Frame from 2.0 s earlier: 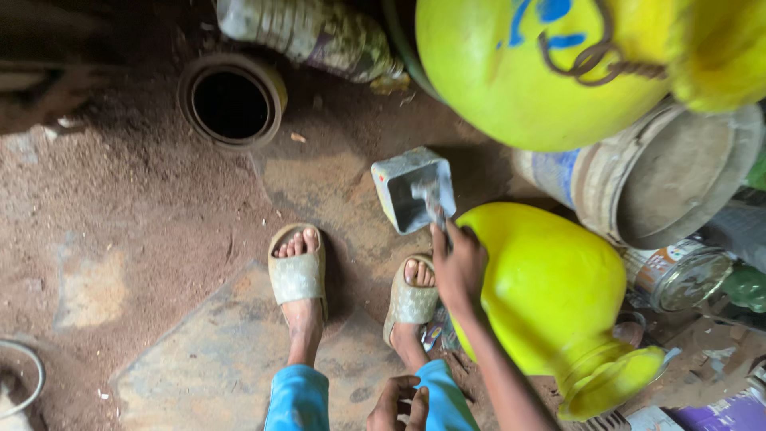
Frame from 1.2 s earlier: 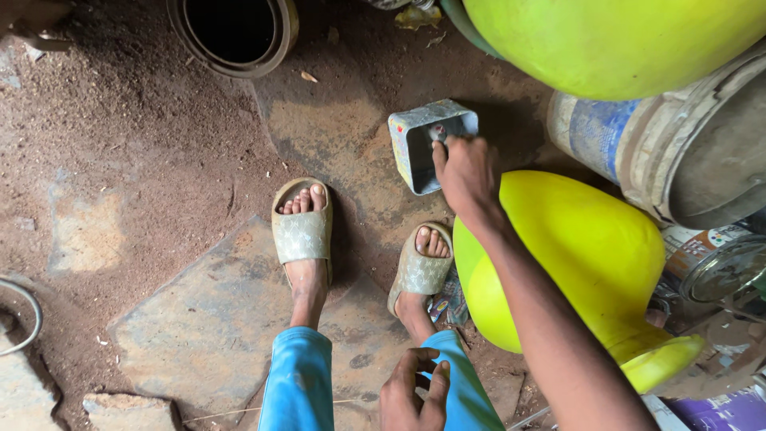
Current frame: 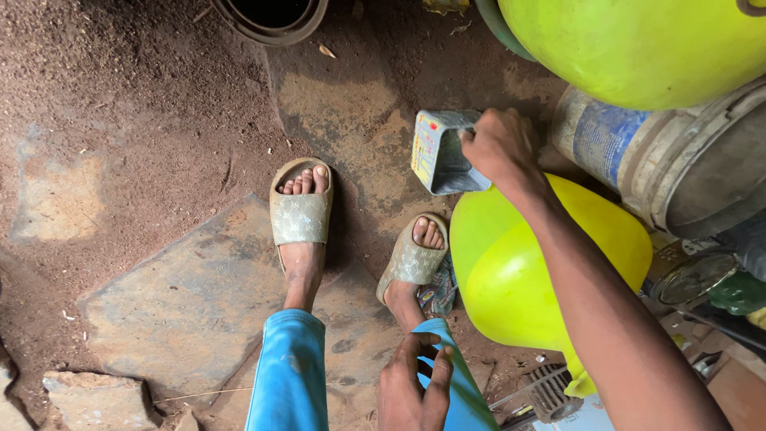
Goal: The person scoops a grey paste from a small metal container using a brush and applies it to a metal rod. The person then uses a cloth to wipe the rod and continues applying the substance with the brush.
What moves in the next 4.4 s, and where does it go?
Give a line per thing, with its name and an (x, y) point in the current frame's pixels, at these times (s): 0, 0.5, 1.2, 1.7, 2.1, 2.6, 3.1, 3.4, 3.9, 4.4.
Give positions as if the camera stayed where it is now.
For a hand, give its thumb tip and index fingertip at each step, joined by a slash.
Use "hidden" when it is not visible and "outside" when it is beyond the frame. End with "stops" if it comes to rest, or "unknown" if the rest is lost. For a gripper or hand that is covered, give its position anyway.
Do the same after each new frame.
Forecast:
small square metal tin: (448, 152) (450, 153) (458, 152) (463, 150) (450, 148) (454, 149) (446, 151) (444, 142) (439, 142) (436, 143)
paint-stained brush handle: (467, 134) (476, 140) (485, 183) (485, 184) (475, 183) (477, 191) (467, 201) (468, 192) (467, 185) (473, 178)
grey bristle brush head: hidden (465, 157) (464, 173) (472, 170) (462, 168) (462, 175) (451, 182) (450, 174) (445, 170) (440, 168)
left hand: (446, 354)/(435, 339) (444, 341)/(435, 329) (438, 337)/(427, 329) (418, 328)/(407, 317) (426, 191)/(411, 184) (429, 174)/(418, 184) (422, 162)/(410, 167) (430, 180)/(416, 173) (441, 194)/(437, 189) (444, 195)/(435, 182)
right hand: (465, 137)/(481, 152) (474, 141)/(492, 151) (488, 191)/(514, 207) (493, 186)/(515, 196) (490, 194)/(511, 212) (487, 200)/(507, 213) (470, 206)/(492, 213) (478, 206)/(486, 212) (485, 201)/(485, 212) (486, 196)/(490, 213)

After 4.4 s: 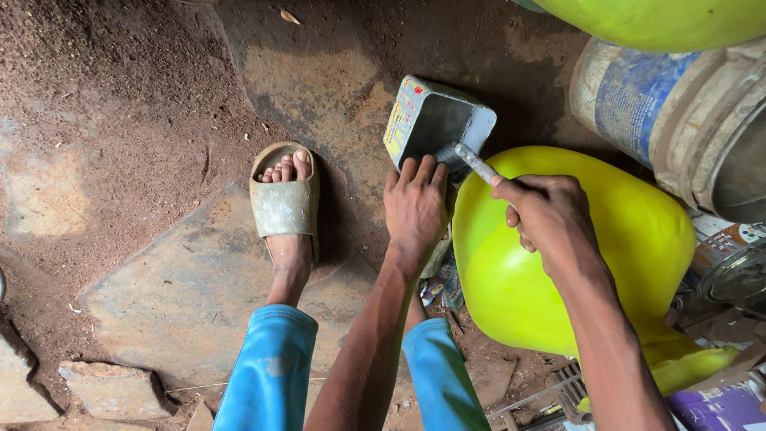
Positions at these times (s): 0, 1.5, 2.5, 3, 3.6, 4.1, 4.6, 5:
small square metal tin: (438, 127) (479, 139) stops
paint-stained brush handle: (478, 165) (382, 323) (376, 320) (378, 316) (380, 310) (384, 308) (495, 269) (516, 274)
grey bristle brush head: (445, 154) (469, 159) (454, 187) (441, 173) (398, 135) (397, 131) (398, 221) (440, 244)
left hand: (450, 184)/(440, 170) (452, 165)/(441, 146) (412, 158)/(434, 159) (413, 154)/(417, 156) (369, 154)/(360, 145) (369, 137)/(355, 137) (352, 241)/(355, 240) (386, 263)/(387, 256)
right hand: (494, 186)/(499, 205) (388, 351)/(379, 356) (381, 339)/(373, 361) (385, 338)/(378, 358) (386, 334)/(382, 356) (389, 335)/(383, 347) (461, 295)/(456, 284) (464, 284)/(461, 285)

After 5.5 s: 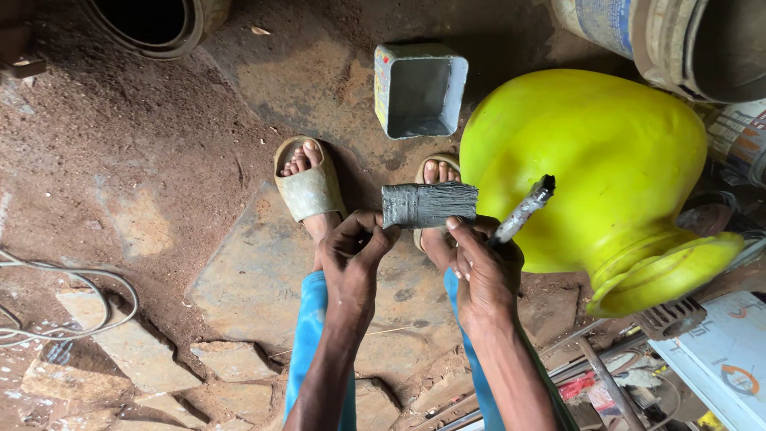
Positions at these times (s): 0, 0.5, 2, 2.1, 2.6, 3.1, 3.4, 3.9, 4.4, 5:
paint-stained brush handle: (522, 213) (529, 208) hidden hidden outside hidden hidden hidden outside hidden
grey bristle brush head: (429, 205) (438, 204) outside outside outside outside outside outside outside outside
left hand: (390, 228)/(389, 226) (405, 234)/(405, 235) outside outside outside unknown
right hand: (454, 226)/(462, 234) (461, 221)/(479, 219) outside outside outside outside outside outside outside outside

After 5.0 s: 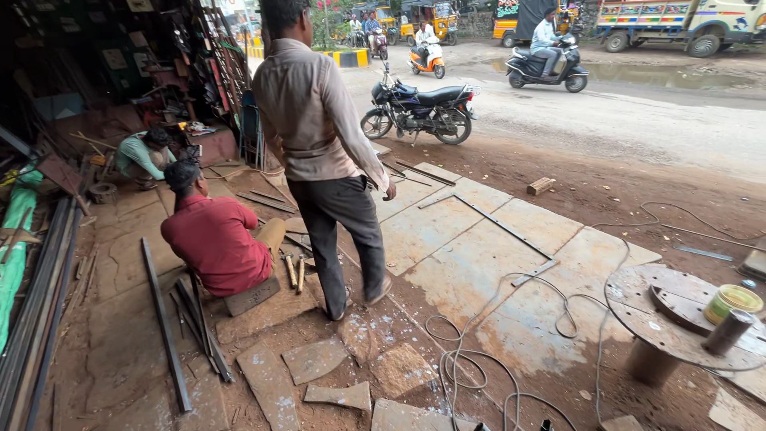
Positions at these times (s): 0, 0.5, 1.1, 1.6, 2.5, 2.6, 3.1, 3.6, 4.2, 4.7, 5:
paint-stained brush handle: (546, 425) (515, 379) (527, 389) (517, 393) (532, 372) (528, 371) (501, 374) (494, 417) outside (465, 427) outside
grey bristle brush head: (461, 409) (463, 393) (480, 393) (478, 392) (504, 366) (499, 364) (460, 370) (406, 406) outside outside outside
left hand: (450, 408)/(443, 399) (454, 404)/(443, 397) (476, 400)/(467, 398) (470, 395)/(461, 395) (507, 374)/(496, 379) (504, 373)/(493, 376) (455, 379)/(448, 377) (398, 418)/(386, 408) outside outside outside
right hand: (481, 413)/(483, 407) (489, 412)/(487, 403) (494, 408)/(501, 409) (492, 413)/(497, 419) (504, 380)/(506, 386) (501, 379)/(502, 384) (472, 390)/(482, 403) outside outside outside outside

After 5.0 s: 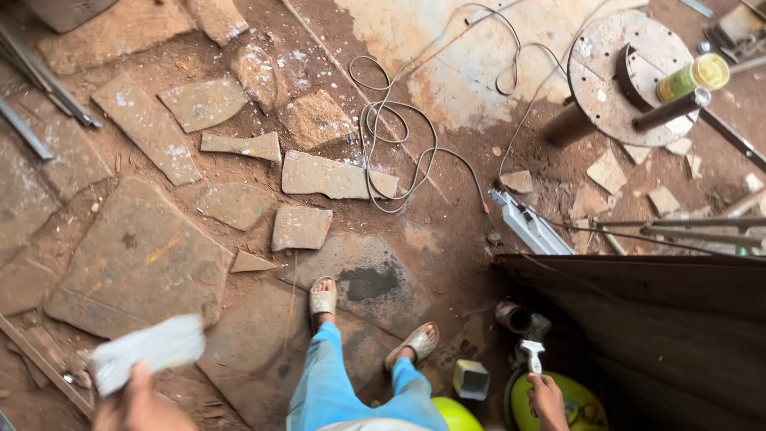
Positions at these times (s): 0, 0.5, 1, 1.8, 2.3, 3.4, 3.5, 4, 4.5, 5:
paint-stained brush handle: (534, 358) (494, 329) (502, 314) (497, 308) (544, 295) (472, 405) (474, 407) (472, 403) (535, 391) (531, 293)
grey bristle brush head: (148, 353) (410, 295) (430, 304) (427, 306) (425, 308) (473, 336) (473, 339) (470, 340) (485, 353) (483, 310)
left hand: (170, 361)/(158, 355) (399, 312)/(390, 299) (416, 321)/(413, 302) (425, 312)/(424, 293) (418, 320)/(417, 297) (463, 336)/(444, 321) (458, 331)/(445, 321) (459, 341)/(442, 326) (470, 342)/(467, 331) (504, 335)/(487, 275)
right hand: (527, 364)/(525, 371) (513, 361)/(521, 333) (536, 336)/(539, 305) (533, 328)/(523, 296) (577, 332)/(572, 304) (484, 355)/(503, 341) (484, 357)/(503, 342) (482, 363)/(496, 349) (530, 384)/(526, 345) (536, 318)/(530, 305)

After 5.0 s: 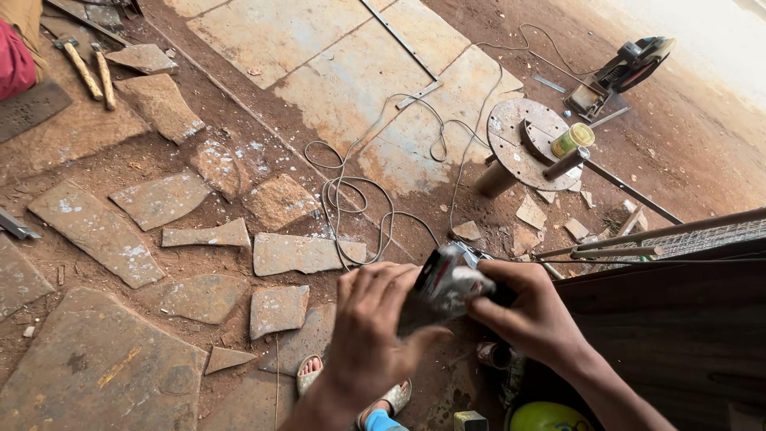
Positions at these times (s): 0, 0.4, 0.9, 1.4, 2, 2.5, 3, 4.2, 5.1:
paint-stained brush handle: (458, 283) (458, 280) (444, 292) (474, 271) (491, 304) (444, 317) (503, 325) (469, 349) (454, 357)
grey bristle brush head: (421, 311) (445, 307) (449, 319) (441, 310) (420, 327) (414, 333) (417, 321) (424, 345) (426, 354)
left hand: (444, 329)/(416, 278) (452, 313)/(434, 290) (469, 329)/(447, 296) (457, 323)/(433, 286) (456, 349)/(420, 300) (436, 321)/(415, 297) (426, 334)/(414, 297) (410, 355)/(424, 318) (407, 363)/(410, 345)
right hand: (467, 304)/(460, 293) (466, 308)/(458, 298) (466, 319)/(464, 311) (472, 303)/(461, 295) (467, 351)/(461, 333) (429, 346)/(439, 330) (513, 349)/(501, 324) (491, 363)/(473, 337) (461, 361)/(451, 345)

